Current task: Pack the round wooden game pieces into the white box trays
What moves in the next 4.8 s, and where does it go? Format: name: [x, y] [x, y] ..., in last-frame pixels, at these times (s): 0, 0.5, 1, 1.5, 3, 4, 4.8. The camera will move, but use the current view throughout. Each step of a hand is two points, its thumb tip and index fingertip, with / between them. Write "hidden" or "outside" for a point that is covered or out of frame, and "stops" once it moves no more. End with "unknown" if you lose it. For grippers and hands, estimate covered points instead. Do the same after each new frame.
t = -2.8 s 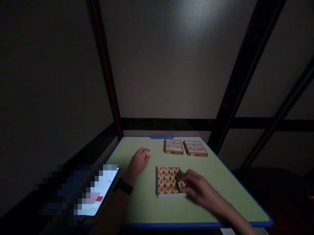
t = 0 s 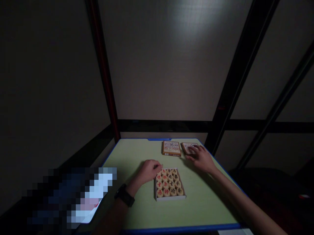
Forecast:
printed orange-edged box lid: [192, 149] [194, 151] [195, 159] [168, 160] [167, 187] [168, 185] [165, 156]
left hand: [161, 166]/[161, 173] [161, 166]/[160, 174] [159, 158]/[160, 164] [157, 153]/[162, 159] [164, 170]/[161, 173] [159, 172]/[159, 172] [155, 149]/[160, 155]
right hand: [187, 157]/[188, 150] [187, 153]/[190, 148] [187, 162]/[193, 160] [163, 164]/[169, 160] [181, 207]/[173, 196] [173, 179]/[172, 166] [170, 154]/[171, 150]

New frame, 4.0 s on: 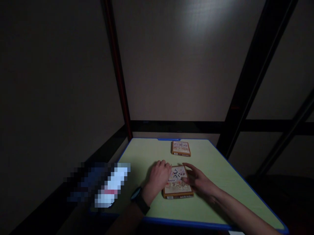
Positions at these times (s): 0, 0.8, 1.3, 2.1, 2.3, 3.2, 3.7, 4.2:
printed orange-edged box lid: [177, 181] [175, 156] [176, 159] [180, 150] [182, 144] [177, 157] [176, 167] [175, 165]
printed orange-edged box lid: [181, 148] [181, 148] [181, 148] [181, 148] [181, 148] [178, 161] [178, 170] [176, 170]
left hand: [168, 169]/[168, 170] [165, 147]/[169, 153] [166, 149]/[173, 155] [172, 142]/[174, 146] [174, 138]/[175, 143] [170, 158]/[170, 153] [172, 185]/[166, 153] [169, 183]/[166, 152]
right hand: [182, 176]/[181, 164] [179, 153]/[180, 149] [181, 147]/[177, 155] [185, 143]/[185, 147] [186, 139]/[187, 144] [184, 152]/[183, 150] [183, 182]/[182, 158] [181, 178]/[181, 156]

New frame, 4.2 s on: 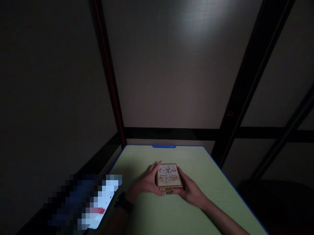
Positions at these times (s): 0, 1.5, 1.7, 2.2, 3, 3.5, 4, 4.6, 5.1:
printed orange-edged box lid: [169, 176] [168, 175] [168, 175] [168, 176] [169, 175] [169, 175] [169, 175] [168, 174] [164, 169]
right hand: [174, 191]/[175, 166] [176, 180]/[174, 168] [177, 180]/[175, 167] [174, 188]/[173, 167] [191, 177]/[187, 170] [190, 181]/[188, 181] [179, 170]/[179, 178] [171, 170]/[176, 180] [171, 166]/[174, 171]

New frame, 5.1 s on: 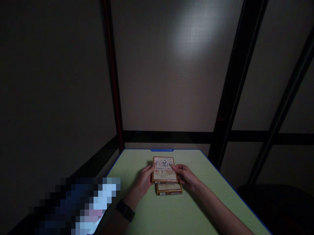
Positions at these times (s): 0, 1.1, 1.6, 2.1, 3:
white box tray: hidden hidden hidden [161, 166] [150, 160]
printed orange-edged box lid: [164, 170] [165, 167] [164, 165] [174, 165] [191, 165]
bunch of round wooden game pieces: hidden hidden hidden [161, 164] [149, 158]
left hand: [157, 165]/[160, 164] [153, 156]/[166, 158] [154, 160]/[165, 160] [152, 155]/[164, 156] [142, 153]/[150, 152]

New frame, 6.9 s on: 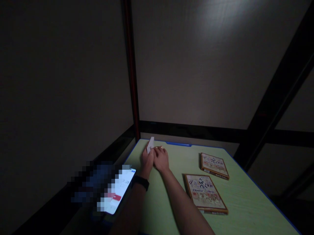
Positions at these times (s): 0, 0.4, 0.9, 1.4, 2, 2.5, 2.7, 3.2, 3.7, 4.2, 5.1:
white box tray: [150, 146] [153, 145] [147, 144] [145, 145] [147, 147] [172, 151] [183, 154] [188, 156] [187, 156] [193, 154] [193, 155]
printed orange-edged box lid: [214, 166] [214, 166] [214, 166] [214, 166] [214, 166] [214, 166] [214, 166] [217, 164] [226, 163] [226, 163] [224, 161]
left hand: [153, 149]/[152, 142] [152, 151]/[152, 141] [146, 149]/[146, 139] [144, 147]/[142, 139] [143, 145]/[140, 138] [167, 151]/[163, 143] [177, 159]/[176, 151] [193, 182]/[194, 173] [209, 228]/[213, 193] [204, 219]/[208, 186] [205, 215]/[206, 183]
right hand: [154, 151]/[151, 150] [151, 158]/[151, 152] [150, 157]/[148, 154] [157, 151]/[153, 152] [155, 158]/[155, 152] [182, 157]/[178, 149] [192, 156]/[189, 151] [206, 163]/[205, 159] [199, 164]/[195, 158] [202, 162]/[199, 162] [208, 162]/[207, 155]

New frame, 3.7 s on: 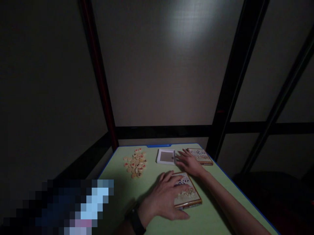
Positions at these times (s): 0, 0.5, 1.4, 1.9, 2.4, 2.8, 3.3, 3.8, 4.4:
white box tray: [166, 157] [172, 153] stops
printed orange-edged box lid: [184, 189] [184, 189] [184, 189] [179, 185] [202, 162] stops
white box tray: hidden hidden hidden hidden [182, 188] [182, 188] [181, 187] [175, 186] [163, 176]
left hand: [188, 223]/[190, 187] [184, 215]/[186, 181] [184, 211]/[184, 179] [184, 206]/[179, 173] [186, 210]/[176, 169] [183, 213]/[179, 174] [180, 210]/[177, 171] [172, 184]/[171, 167] [142, 152]/[145, 151]
right hand: [178, 162]/[175, 157] [181, 159]/[178, 160] [185, 159]/[185, 152] [191, 206]/[170, 169] [209, 177]/[198, 151] [208, 170]/[195, 149] [209, 172]/[197, 151] [186, 200]/[174, 162] [168, 195]/[158, 162]

